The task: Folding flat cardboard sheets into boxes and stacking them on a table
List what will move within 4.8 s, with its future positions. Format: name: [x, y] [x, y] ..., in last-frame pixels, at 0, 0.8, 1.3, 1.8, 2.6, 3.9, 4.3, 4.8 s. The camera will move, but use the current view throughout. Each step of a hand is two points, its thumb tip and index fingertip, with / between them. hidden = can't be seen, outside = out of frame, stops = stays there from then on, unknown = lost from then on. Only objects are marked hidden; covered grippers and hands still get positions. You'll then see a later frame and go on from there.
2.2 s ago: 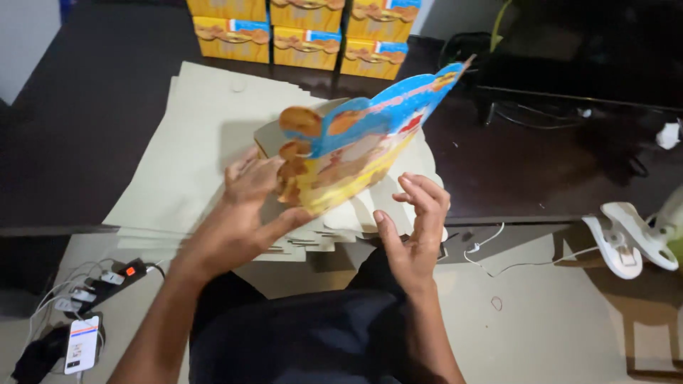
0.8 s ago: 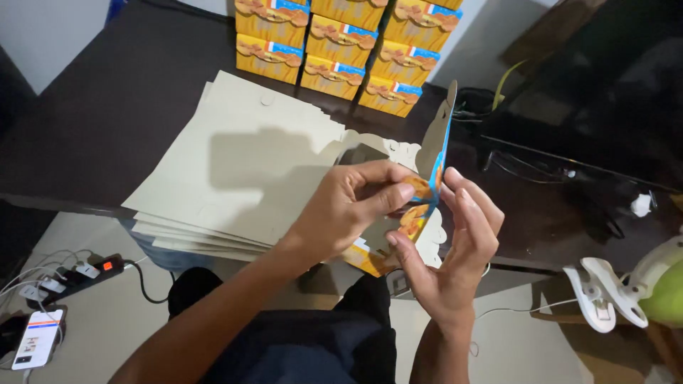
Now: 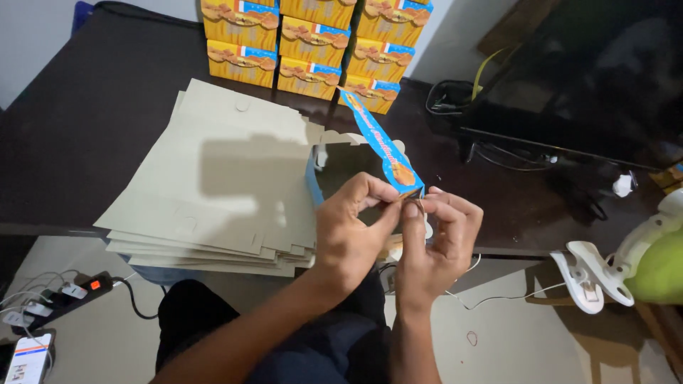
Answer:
yellow and blue martabak box: [357, 171] [351, 170] [353, 167] [343, 174] [371, 206] [331, 166] [313, 169] [311, 157]
left hand: [400, 203]/[397, 197] [398, 203]/[405, 194] [397, 190]/[404, 187] [393, 202]/[398, 192] [303, 172]/[313, 124] [477, 194]/[465, 195] [464, 171]/[452, 177] [434, 198]/[414, 207]
right hand: [415, 202]/[421, 205] [408, 200]/[422, 199] [392, 208]/[432, 186] [390, 209]/[424, 184] [428, 218]/[455, 185] [434, 222]/[446, 215] [430, 217]/[436, 220] [433, 225]/[442, 231]

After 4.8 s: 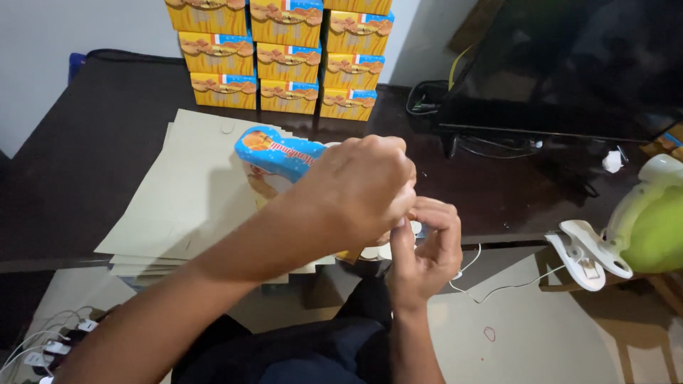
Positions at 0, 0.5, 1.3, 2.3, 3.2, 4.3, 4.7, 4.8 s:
yellow and blue martabak box: [283, 165] [302, 166] [315, 169] [299, 175] [291, 175] [274, 159] [298, 164] [319, 171]
left hand: [401, 190]/[384, 202] [370, 215]/[365, 225] [366, 227]/[360, 233] [393, 198]/[398, 194] [382, 197]/[394, 169] [311, 201]/[222, 144] [244, 159]/[247, 148] [257, 152]/[258, 137]
right hand: [404, 216]/[412, 220] [402, 224]/[412, 227] [402, 222]/[407, 224] [390, 233]/[399, 220] [358, 204]/[385, 181] [299, 251]/[300, 209] [355, 161]/[364, 129] [349, 166]/[354, 136]

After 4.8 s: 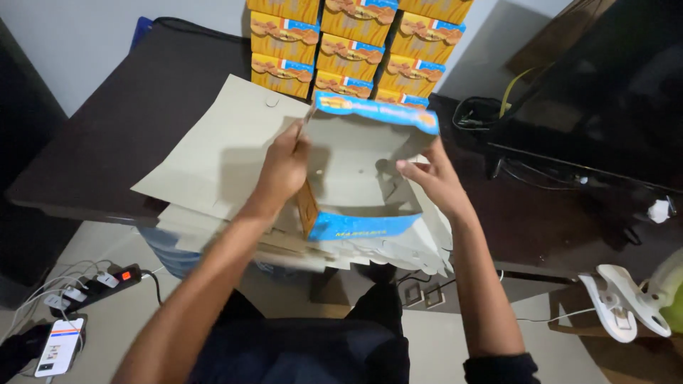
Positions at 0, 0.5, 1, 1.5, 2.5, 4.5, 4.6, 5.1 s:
yellow and blue martabak box: [365, 169] [365, 178] [364, 180] [366, 176] [356, 167] hidden outside outside
left hand: [308, 139]/[310, 125] [329, 142]/[344, 126] [317, 144]/[328, 127] [302, 151]/[330, 131] [331, 198]/[338, 165] unknown
right hand: [397, 168]/[406, 139] [410, 172]/[421, 132] [407, 165]/[416, 137] [412, 181]/[410, 146] [389, 214]/[394, 164] [420, 181]/[405, 165] stops

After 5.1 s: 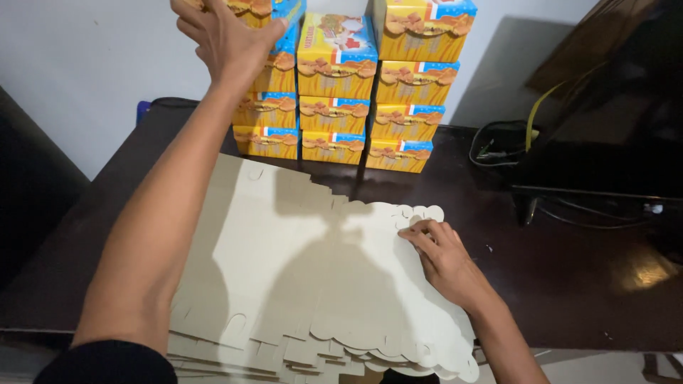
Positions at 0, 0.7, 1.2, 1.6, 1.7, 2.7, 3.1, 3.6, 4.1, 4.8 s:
yellow and blue martabak box: [256, 15] [262, 22] [291, 14] [341, 18] [343, 18] hidden hidden hidden hidden hidden
die-cut cardboard box sheet: [309, 261] [309, 261] [309, 261] [309, 261] [309, 261] [309, 261] [286, 261] [288, 258] [284, 255] [299, 275]
left hand: [280, 26]/outside [290, 24]/outside [326, 22]/outside [377, 25]/outside [376, 25]/outside [318, 376]/[329, 315] [310, 351]/[322, 317] [269, 347]/[274, 303] [283, 300]/[272, 310] [345, 361]/[339, 315]
right hand: [422, 249]/[402, 235] [422, 246]/[401, 233] [418, 245]/[400, 233] [423, 245]/[402, 233] [424, 245]/[402, 233] [403, 277]/[398, 254] [356, 369]/[351, 327] [355, 353]/[360, 321] [354, 343]/[359, 321] [401, 318]/[406, 322]

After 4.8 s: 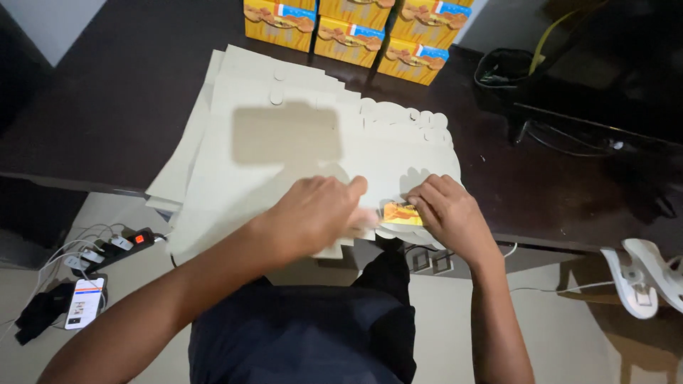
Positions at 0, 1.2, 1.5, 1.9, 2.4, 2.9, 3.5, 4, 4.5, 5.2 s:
die-cut cardboard box sheet: [315, 160] [373, 174] [392, 184] [406, 183] [390, 169] [384, 166] [386, 163] [393, 161] [399, 160] [400, 160]
left hand: [367, 224]/[359, 191] [424, 211]/[424, 189] [394, 294]/[394, 252] [378, 242]/[375, 238] [439, 249]/[447, 222] [450, 242]/[433, 248] [428, 212]/[426, 221] [416, 222]/[423, 222] [408, 229]/[429, 220] [414, 222]/[409, 227]
right hand: [412, 199]/[415, 204] [383, 296]/[367, 283] [448, 284]/[432, 256] [456, 279]/[452, 272] [448, 260]/[460, 243] [454, 246]/[456, 247] [437, 250]/[442, 250] [429, 234]/[430, 232] [426, 235]/[429, 234] [434, 236]/[437, 235]

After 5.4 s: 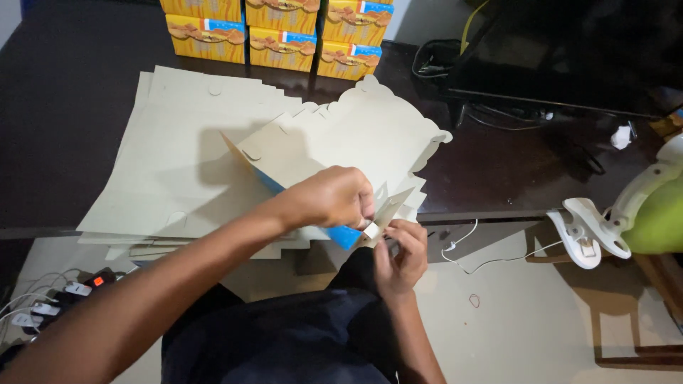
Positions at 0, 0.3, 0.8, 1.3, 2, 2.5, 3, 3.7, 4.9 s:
die-cut cardboard box sheet: [344, 156] [342, 154] [342, 153] [314, 152] [335, 149] [359, 175] [356, 195] [262, 178] [258, 158]
left hand: [361, 230]/[365, 221] [353, 221]/[364, 216] [362, 224]/[370, 224] [385, 217]/[398, 180] [326, 233]/[355, 210] [321, 262]/[350, 231] [339, 233]/[342, 246] [308, 258]/[311, 244] [365, 209]/[355, 216]
right hand: [379, 230]/[389, 230] [363, 246]/[389, 231] [348, 249]/[383, 227] [388, 220]/[404, 197] [363, 228]/[382, 205] [404, 263]/[398, 271] [464, 298]/[454, 286] [395, 214]/[398, 206] [342, 249]/[348, 257]

